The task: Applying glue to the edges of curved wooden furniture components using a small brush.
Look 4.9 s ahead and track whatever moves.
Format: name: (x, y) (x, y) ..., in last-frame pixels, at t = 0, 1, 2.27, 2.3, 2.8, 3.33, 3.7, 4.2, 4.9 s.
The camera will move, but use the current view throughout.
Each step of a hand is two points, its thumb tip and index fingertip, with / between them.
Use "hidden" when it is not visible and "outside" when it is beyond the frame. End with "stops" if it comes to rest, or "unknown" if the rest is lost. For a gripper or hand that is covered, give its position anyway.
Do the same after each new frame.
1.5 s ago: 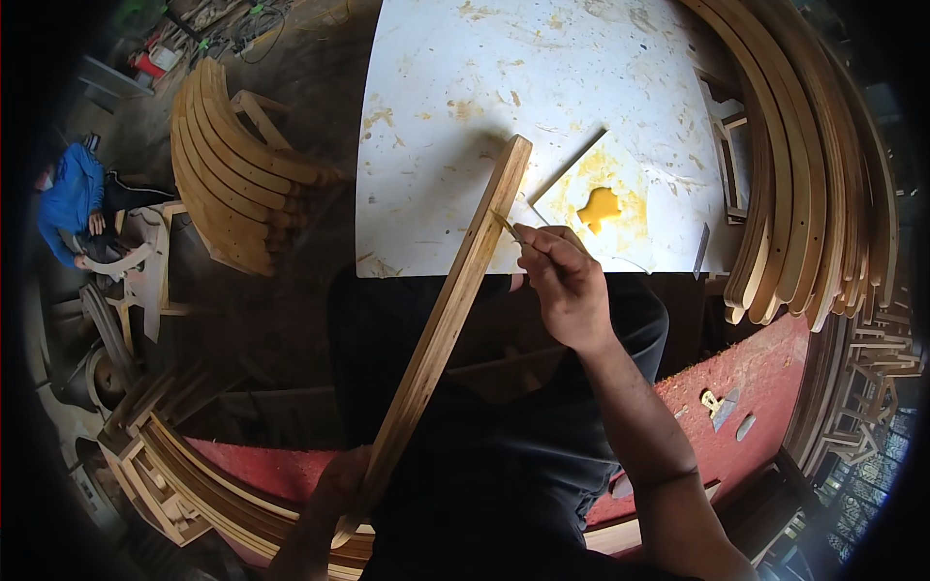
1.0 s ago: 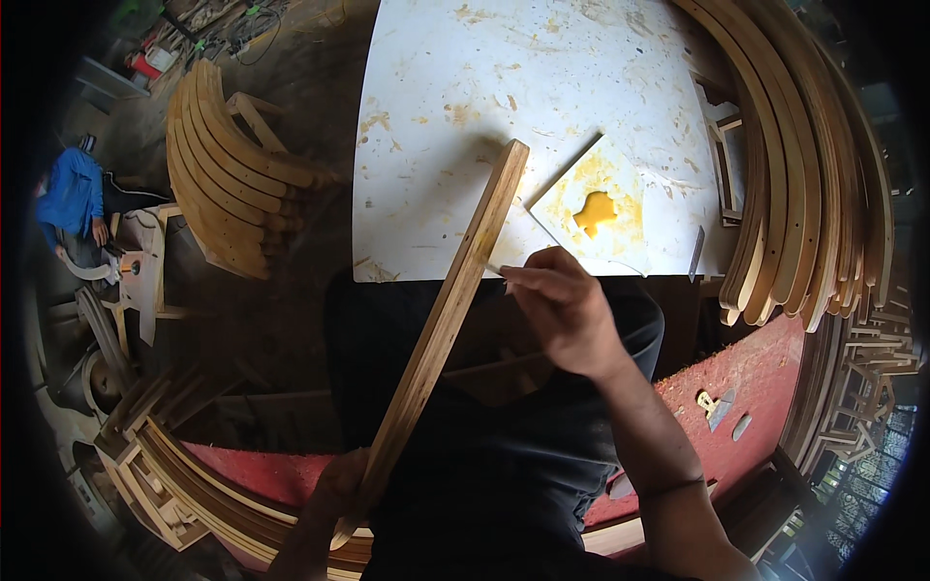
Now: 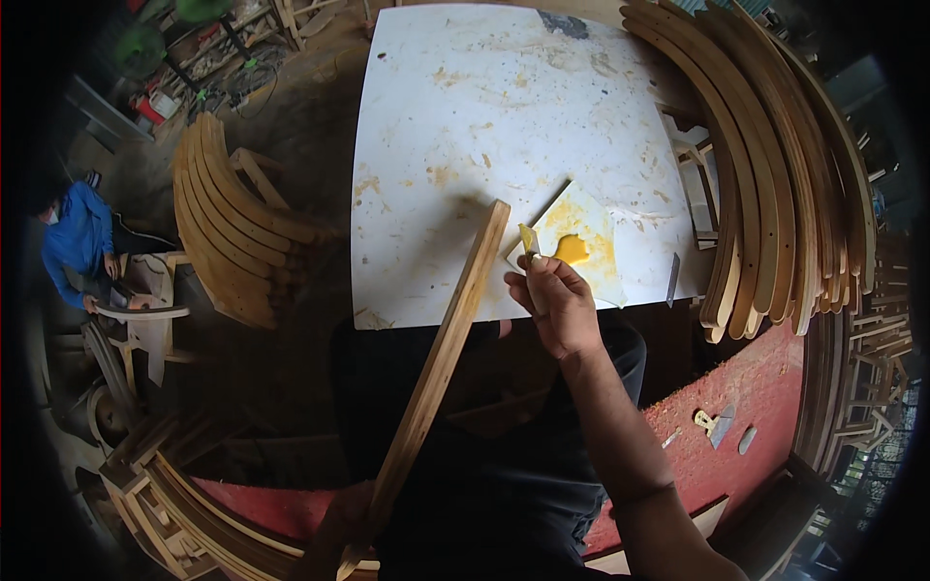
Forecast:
curved wooden strip: (432, 381) (777, 469) (482, 315) (481, 314) (458, 347) (446, 359) (446, 358) (440, 376) (426, 385)
small glue applicator blade: (530, 250) hidden (555, 508) (554, 508) (535, 472) (512, 453) (510, 434) (493, 422) (500, 413)
left hand: (363, 487)/(389, 493) (538, 304)/(555, 277) (444, 364)/(498, 378) (445, 366)/(501, 378) (420, 429)/(465, 427) (403, 442)/(447, 443) (404, 448)/(447, 448) (400, 448)/(443, 450) (379, 497)/(412, 509)
right hand: (536, 262)/(527, 263) (725, 535)/(741, 534) (573, 523)/(552, 503) (572, 524)/(550, 503) (551, 487)/(534, 469) (528, 469)/(519, 443) (527, 460)/(511, 463) (496, 445)/(508, 398) (512, 430)/(503, 408)

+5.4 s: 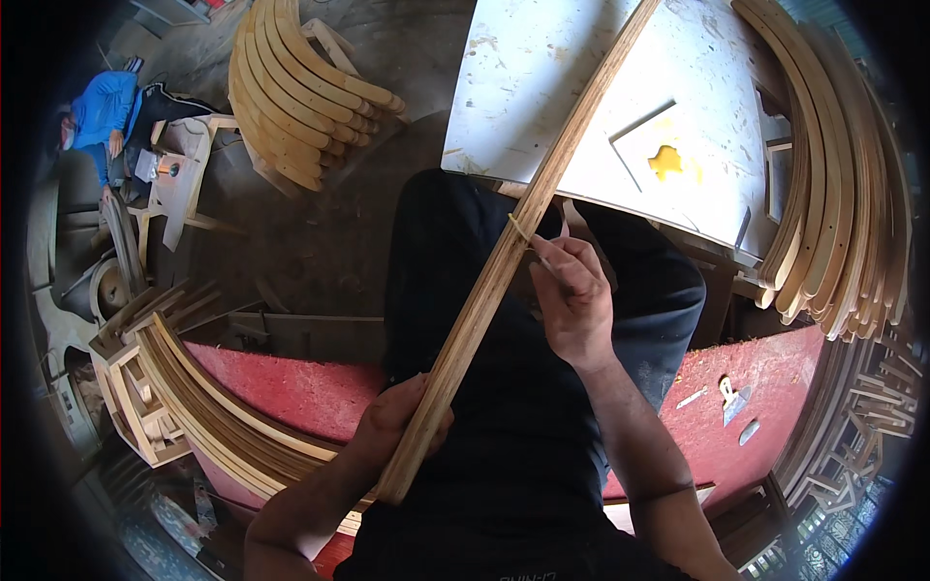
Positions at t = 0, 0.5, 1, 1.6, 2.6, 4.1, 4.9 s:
curved wooden strip: (511, 247) (511, 250) (514, 245) (509, 250) (511, 251) (521, 214) (516, 223)
small glue applicator blade: (529, 240) (522, 254) (538, 250) (508, 269) (506, 304) (641, 205) (548, 187)
left hand: (420, 374)/(448, 399) (421, 374)/(449, 398) (423, 374)/(450, 398) (424, 373)/(449, 395) (423, 372)/(450, 393) (418, 376)/(439, 373) (417, 367)/(441, 367)
right hand: (539, 269)/(534, 242) (545, 286)/(531, 259) (567, 285)/(553, 264) (538, 292)/(521, 269) (526, 332)/(511, 313) (651, 218)/(640, 215) (567, 222)/(558, 195)

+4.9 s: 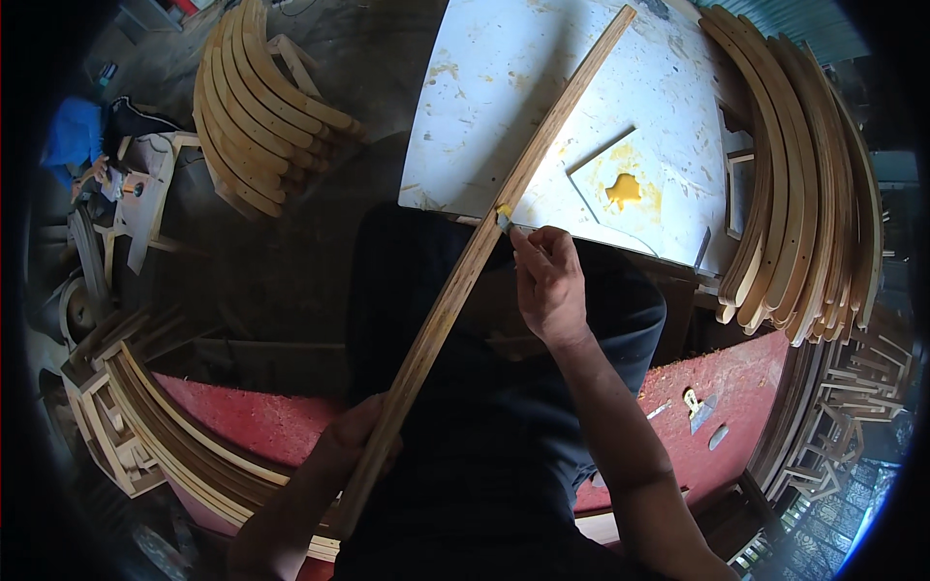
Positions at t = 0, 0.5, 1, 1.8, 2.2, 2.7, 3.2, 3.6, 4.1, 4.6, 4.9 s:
curved wooden strip: (474, 259) (473, 263) (471, 266) (467, 273) (466, 275) (467, 271) (459, 278) (456, 291) stops
small glue applicator blade: (506, 222) (530, 218) (498, 244) (480, 279) (479, 257) (509, 226) (513, 253) (506, 211) (500, 256) (503, 223) (479, 265)
left hand: (382, 404)/(405, 402) (383, 404)/(405, 401) (379, 398)/(406, 400) (377, 397)/(408, 403) (379, 395)/(407, 406) (378, 399)/(407, 404) (361, 421)/(389, 417) (351, 446)/(380, 442) (351, 446)/(381, 441) (357, 450)/(377, 442) (347, 441)/(377, 439)
right hand: (524, 257)/(515, 231) (543, 245)/(534, 223) (523, 266)/(509, 250) (513, 299)/(497, 283) (509, 276)/(493, 261) (528, 242)/(517, 225) (521, 278)/(510, 257) (523, 239)/(511, 216) (529, 280)/(513, 260) (521, 249)/(511, 227) (510, 289)/(493, 269)

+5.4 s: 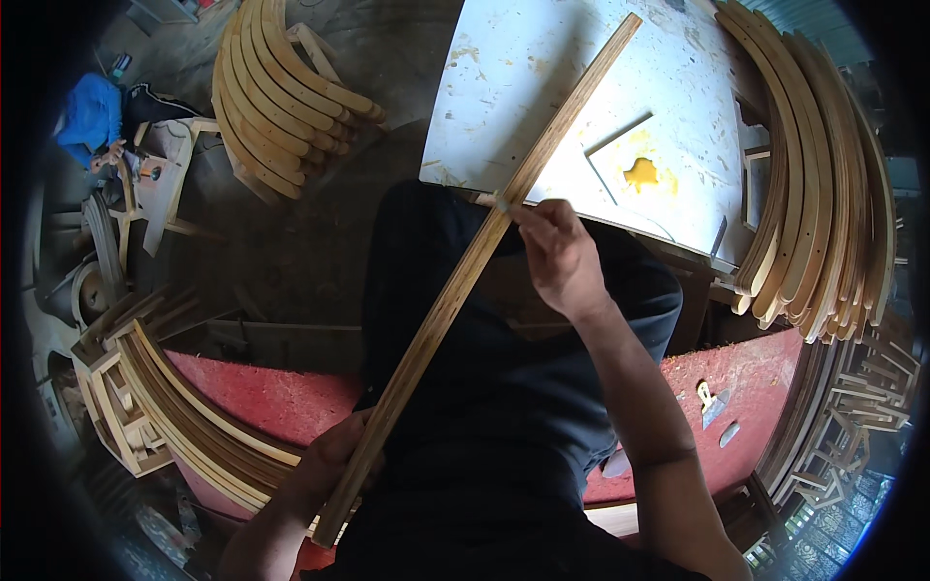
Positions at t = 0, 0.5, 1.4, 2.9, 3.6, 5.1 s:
curved wooden strip: (466, 272) (470, 266) (475, 247) (473, 273) (469, 277) (462, 286)
small glue applicator blade: (506, 205) (618, 224) (630, 193) (563, 187) (544, 210) (524, 249)
left hand: (355, 417)/(387, 418) (345, 467)/(369, 471) (383, 416)/(395, 410) (367, 409)/(391, 423) stops
right hand: (529, 232)/(516, 211) (621, 238)/(619, 229) (634, 210)/(632, 199) (578, 212)/(569, 193) (557, 230)/(548, 216) (544, 266)/(530, 252)

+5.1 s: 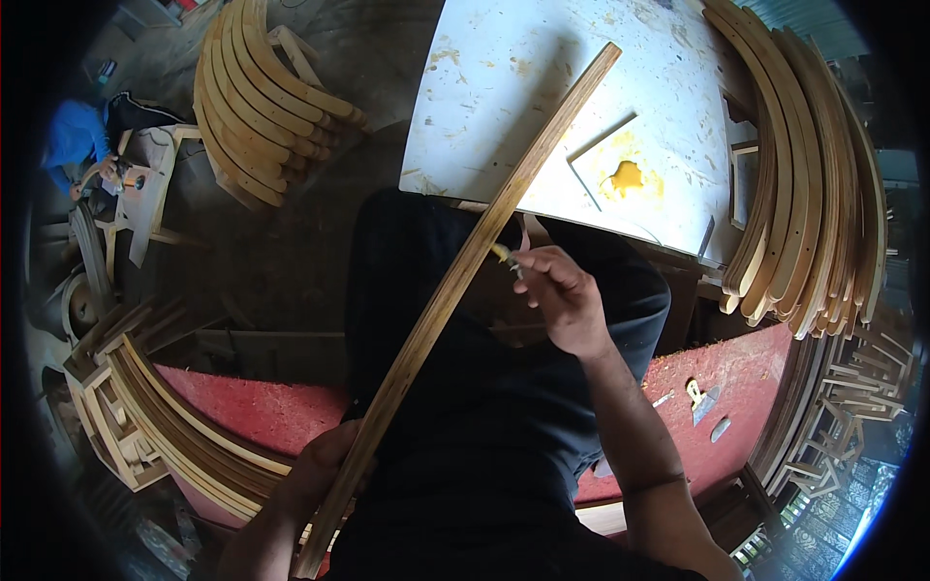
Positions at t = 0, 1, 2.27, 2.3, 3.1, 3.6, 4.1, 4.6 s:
curved wooden strip: (448, 295) (438, 304) (435, 308) (436, 308) (430, 304) (426, 314) (431, 320) (429, 322)
small glue applicator blade: (509, 259) (537, 186) (505, 207) (502, 210) (527, 193) (496, 272) (528, 170) (531, 207)
left hand: (355, 423)/(378, 432) (319, 470)/(346, 478) (323, 469)/(347, 479) (324, 468)/(348, 478) (337, 409)/(362, 430) (325, 446)/(352, 468) (322, 460)/(351, 476) (321, 460)/(352, 477)
right hand: (529, 275)/(515, 261) (547, 210)/(541, 191) (535, 235)/(521, 210) (531, 241)/(517, 215) (547, 217)/(540, 199) (517, 285)/(505, 271) (546, 202)/(536, 175) (560, 235)/(545, 210)

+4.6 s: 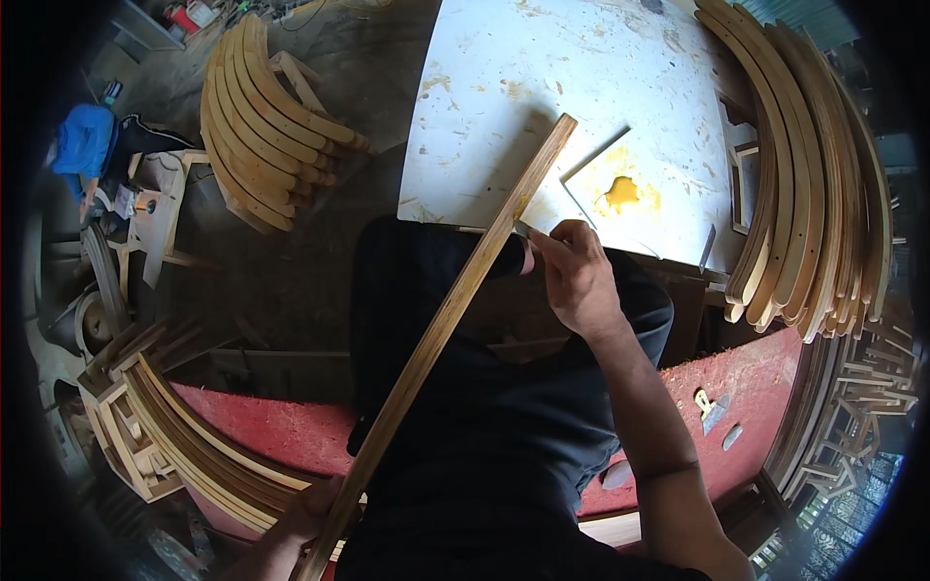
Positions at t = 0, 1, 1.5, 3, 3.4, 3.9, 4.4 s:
small glue applicator blade: (525, 229) (530, 236) (541, 219) (491, 242) (571, 251) (613, 204) (622, 213)
left hand: (330, 474)/(360, 491) (332, 475)/(359, 489) (338, 474)/(362, 493) (347, 507)/(357, 478) (340, 511)/(351, 476) (331, 484)/(353, 486) (337, 487)/(354, 480)
right hand: (554, 256)/(538, 232) (546, 241)/(533, 234) (557, 225)/(549, 222) (515, 251)/(507, 237) (581, 262)/(579, 251) (614, 217)/(614, 206) (626, 227)/(625, 219)

